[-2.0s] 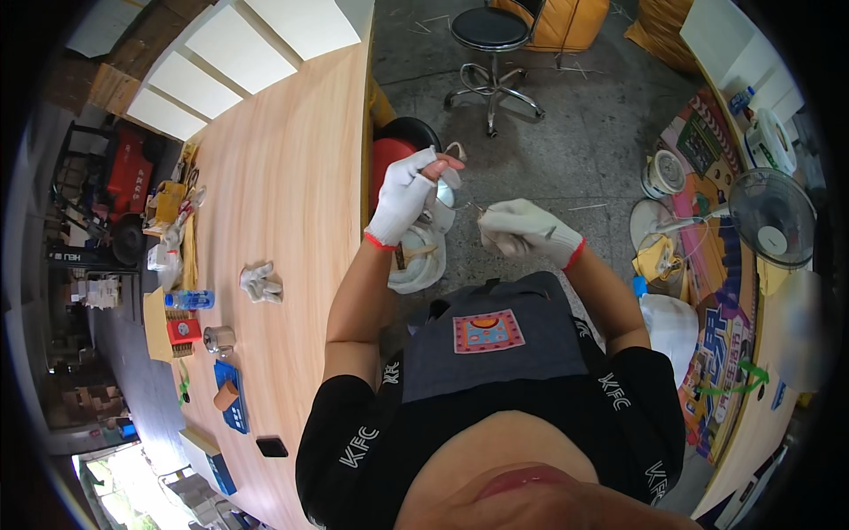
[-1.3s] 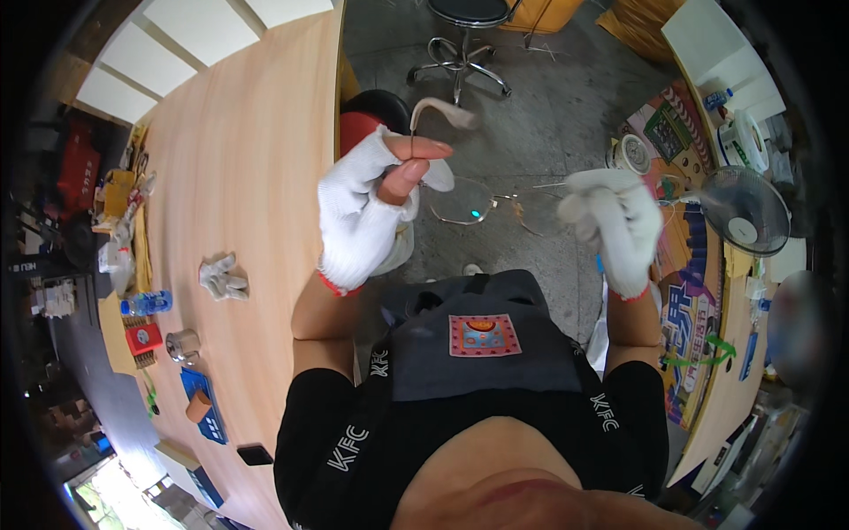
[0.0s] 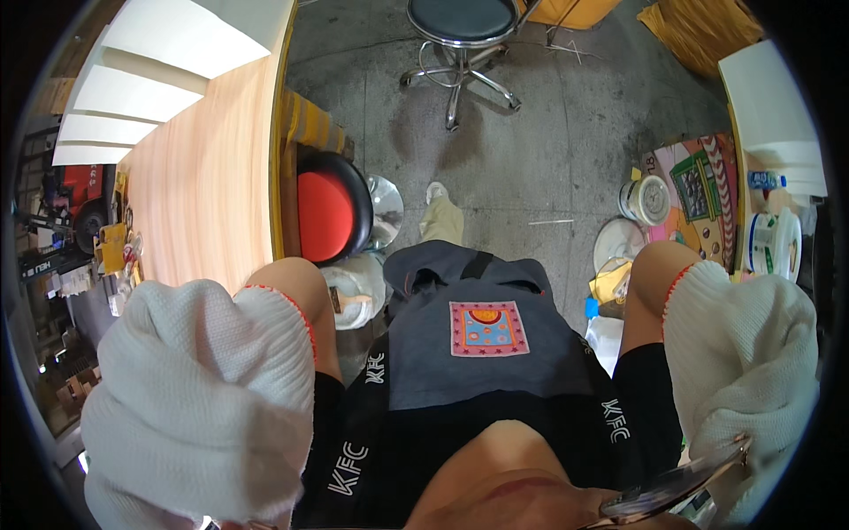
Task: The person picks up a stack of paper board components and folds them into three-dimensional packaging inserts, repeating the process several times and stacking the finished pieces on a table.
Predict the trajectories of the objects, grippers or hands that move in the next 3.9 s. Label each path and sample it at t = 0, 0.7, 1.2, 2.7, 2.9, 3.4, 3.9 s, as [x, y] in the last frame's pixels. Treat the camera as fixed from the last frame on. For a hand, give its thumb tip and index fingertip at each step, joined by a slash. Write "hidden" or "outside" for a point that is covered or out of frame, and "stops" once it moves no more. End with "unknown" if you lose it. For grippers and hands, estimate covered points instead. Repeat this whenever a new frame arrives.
black swivel chair with chrome base: [462, 21] outside [466, 20] outside outside hidden hidden
left hand: outside [371, 65]/[377, 60] [453, 35]/[452, 32] [213, 13]/[175, 45] [257, 58]/[241, 79] [321, 20]/[329, 15] [325, 24]/[322, 24]
right hand: [647, 412]/[695, 393] outside outside outside outside outside outside/[221, 16]

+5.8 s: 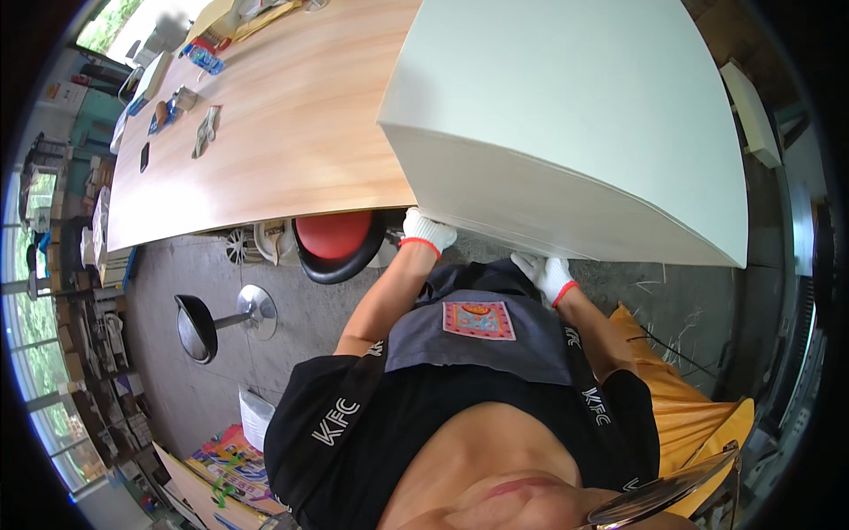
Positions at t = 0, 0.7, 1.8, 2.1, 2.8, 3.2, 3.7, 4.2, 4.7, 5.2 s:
tall stack of white paperboard: [564, 139] [519, 151] [419, 89] stops
left hand: [452, 219]/[450, 215] [365, 167]/[385, 154] [264, 233]/[311, 206] [270, 278]/[319, 259] outside [510, 55]/outside [522, 5]/outside outside [536, 35]/outside [544, 8]/outside
right hand: [552, 234]/[534, 233] [467, 262]/[460, 256] [252, 250]/[248, 235] [266, 268]/[265, 258] [755, 130]/[732, 104] [665, 43]/[647, 88] outside/[653, 36] outside/[643, 40] [676, 12]/[649, 48] [678, 13]/[649, 53]

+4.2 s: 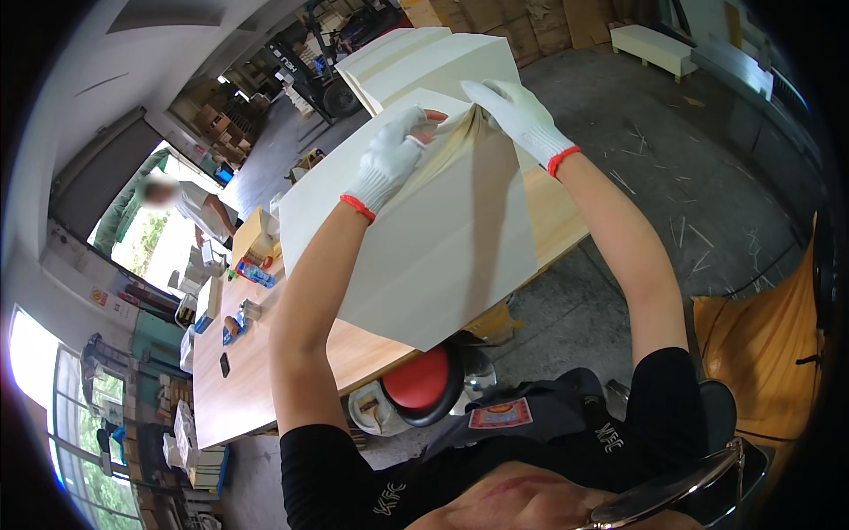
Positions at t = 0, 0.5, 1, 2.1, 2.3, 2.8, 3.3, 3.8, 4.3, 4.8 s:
left hand: [427, 137]/[437, 120] [444, 157]/[438, 120] [435, 143]/[435, 108] [432, 145]/[438, 126] [447, 156]/[439, 134] [435, 143]/[438, 121] [448, 155]/[441, 132] [440, 142]/[441, 124] [450, 157]/[442, 132] [447, 155]/[442, 131]

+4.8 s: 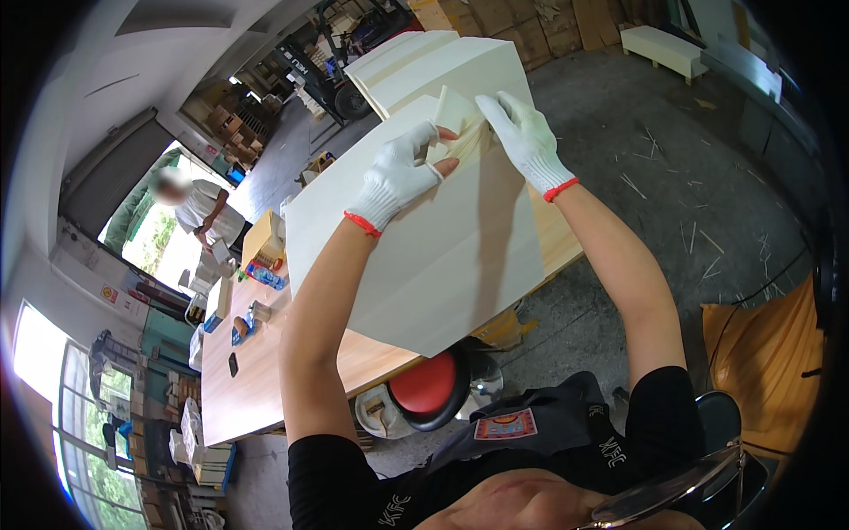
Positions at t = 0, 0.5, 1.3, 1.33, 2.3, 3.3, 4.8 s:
left hand: [452, 164]/[447, 140] [447, 161]/[448, 144] [452, 163]/[448, 141] [454, 164]/[448, 140] [446, 153]/[448, 138] [433, 146]/[447, 131] [458, 166]/[451, 136]

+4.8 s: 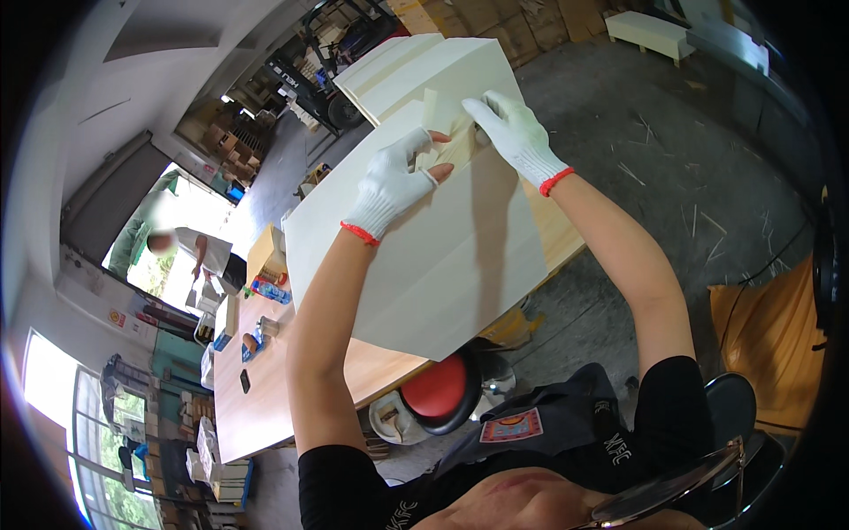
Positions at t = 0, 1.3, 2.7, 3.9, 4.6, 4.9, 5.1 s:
left hand: [448, 170]/[439, 140] [434, 159]/[435, 139] [445, 170]/[439, 143] [444, 166]/[439, 139] [433, 156]/[439, 142] [446, 168]/[439, 143] [437, 159]/[440, 138]

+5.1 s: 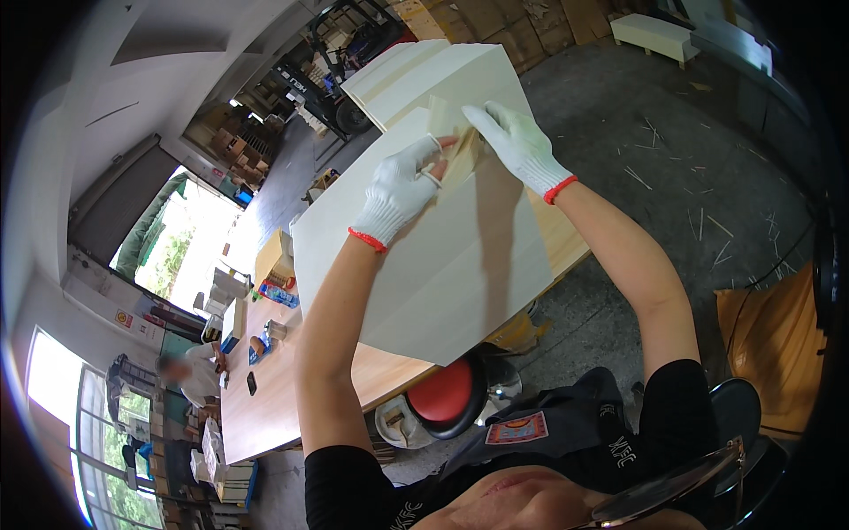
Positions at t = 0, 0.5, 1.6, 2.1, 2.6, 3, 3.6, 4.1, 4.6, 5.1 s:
thin batch of white paperboard sheets: hidden [369, 175] hidden [300, 284] [305, 293] [263, 368] [365, 365] [363, 363] [373, 364] [373, 364]
right hand: [471, 111]/[491, 133] [476, 114]/[495, 131] [457, 211]/[429, 169] [372, 290]/[352, 224] [353, 318]/[321, 274] [339, 366]/[307, 347] [403, 369]/[415, 348] [396, 378]/[401, 357] [448, 265]/[448, 269] [477, 141]/[507, 126]

